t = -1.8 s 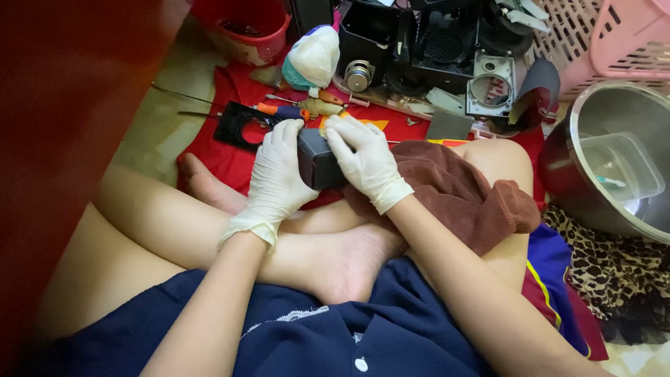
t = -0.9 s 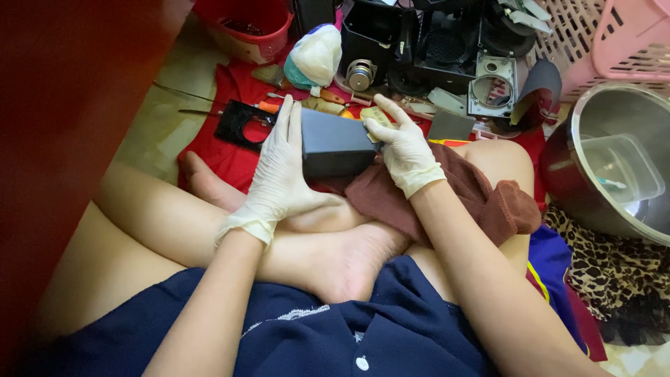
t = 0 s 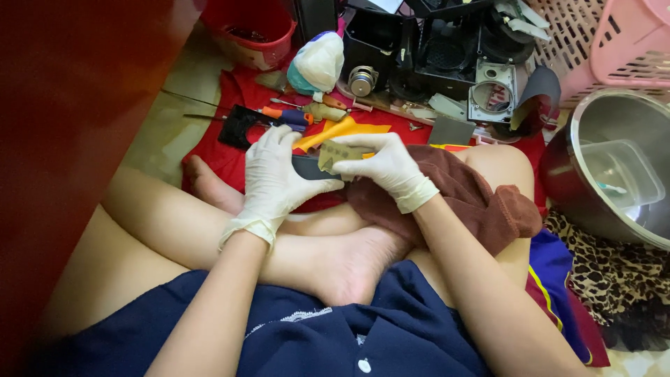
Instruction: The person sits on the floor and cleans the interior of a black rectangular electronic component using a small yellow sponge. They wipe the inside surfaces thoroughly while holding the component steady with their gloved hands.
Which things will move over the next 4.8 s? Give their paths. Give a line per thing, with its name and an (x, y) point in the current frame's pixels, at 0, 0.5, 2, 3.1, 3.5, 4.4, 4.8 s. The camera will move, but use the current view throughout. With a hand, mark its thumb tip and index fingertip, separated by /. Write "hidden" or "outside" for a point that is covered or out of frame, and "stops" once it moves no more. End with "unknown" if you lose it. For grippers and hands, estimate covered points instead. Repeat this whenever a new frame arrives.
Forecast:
black rectangular speaker casing: (314, 170) (327, 180) stops
small yellowish scrubbing sponge: (339, 156) (350, 161) (358, 165) (361, 159) (351, 163) (357, 160) (362, 156)
left hand: (340, 188)/(302, 137) (332, 192)/(319, 175) stops
right hand: (329, 177)/(335, 141) (347, 156)/(354, 151) (351, 162)/(351, 139) (353, 155)/(345, 134) (351, 167)/(343, 145) (357, 155)/(351, 134) (360, 150)/(353, 131)

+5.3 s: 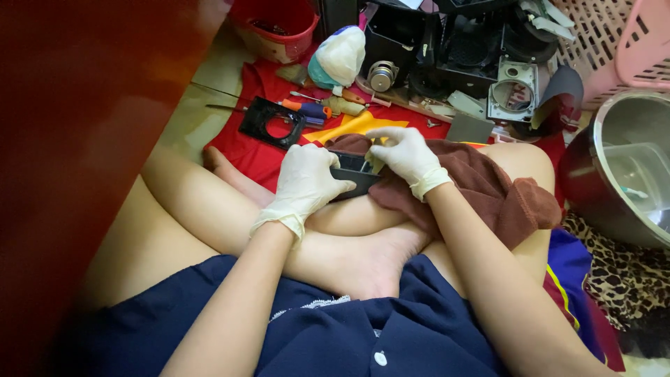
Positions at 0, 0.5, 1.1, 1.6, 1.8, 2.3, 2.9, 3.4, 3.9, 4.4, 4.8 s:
right hand: (373, 153)/(366, 134) (367, 160)/(361, 142) (373, 156)/(366, 138) (371, 157)/(362, 144) (367, 162)/(358, 149) (364, 164)/(355, 152) (364, 164)/(362, 138) (362, 168)/(356, 150) (363, 168)/(356, 151) (362, 170)/(355, 154) (370, 154)/(365, 138)

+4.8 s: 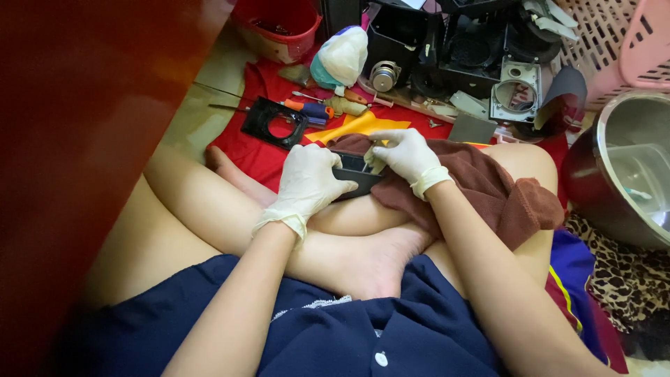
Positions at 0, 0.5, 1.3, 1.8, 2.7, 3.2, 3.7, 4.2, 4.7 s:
right hand: (371, 153)/(366, 138) (369, 157)/(362, 140) (367, 161)/(359, 146) (369, 160)/(360, 146) (366, 166)/(358, 150) (364, 167)/(357, 151) (369, 166)/(360, 151) stops

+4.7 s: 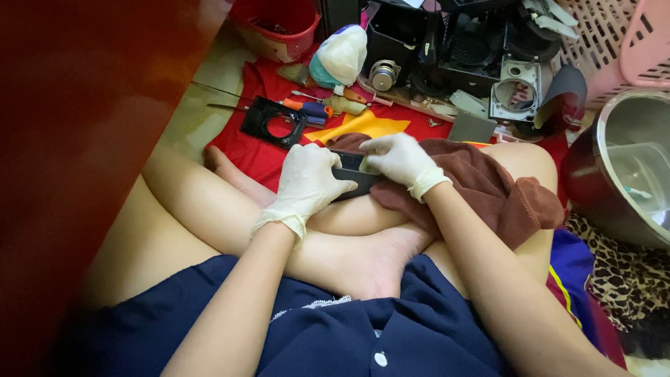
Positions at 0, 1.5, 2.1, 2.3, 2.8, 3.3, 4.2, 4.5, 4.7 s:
right hand: (367, 164)/(359, 151) (364, 164)/(357, 152) (368, 163)/(360, 152) (369, 160)/(362, 147) (369, 154)/(361, 141) (373, 151)/(365, 139) (371, 150)/(361, 137) (374, 148)/(366, 136) (372, 157)/(363, 146)

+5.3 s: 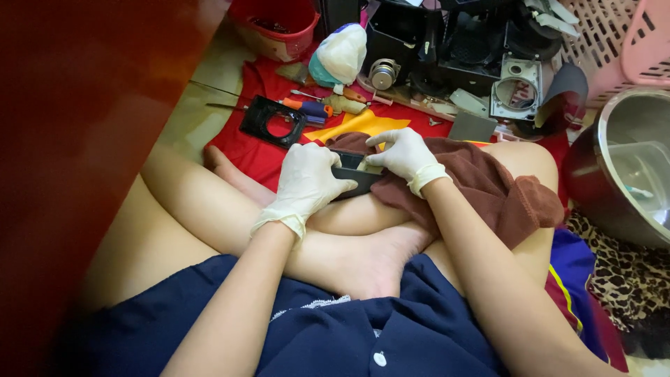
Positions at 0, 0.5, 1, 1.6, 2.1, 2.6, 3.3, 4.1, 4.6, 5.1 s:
right hand: (368, 163)/(367, 145) (369, 160)/(365, 140) (370, 161)/(364, 140) (371, 156)/(364, 138) (370, 162)/(365, 144) (374, 151)/(372, 132) (373, 158)/(368, 141) (377, 150)/(372, 134) (373, 156)/(368, 137) (370, 161)/(363, 144)

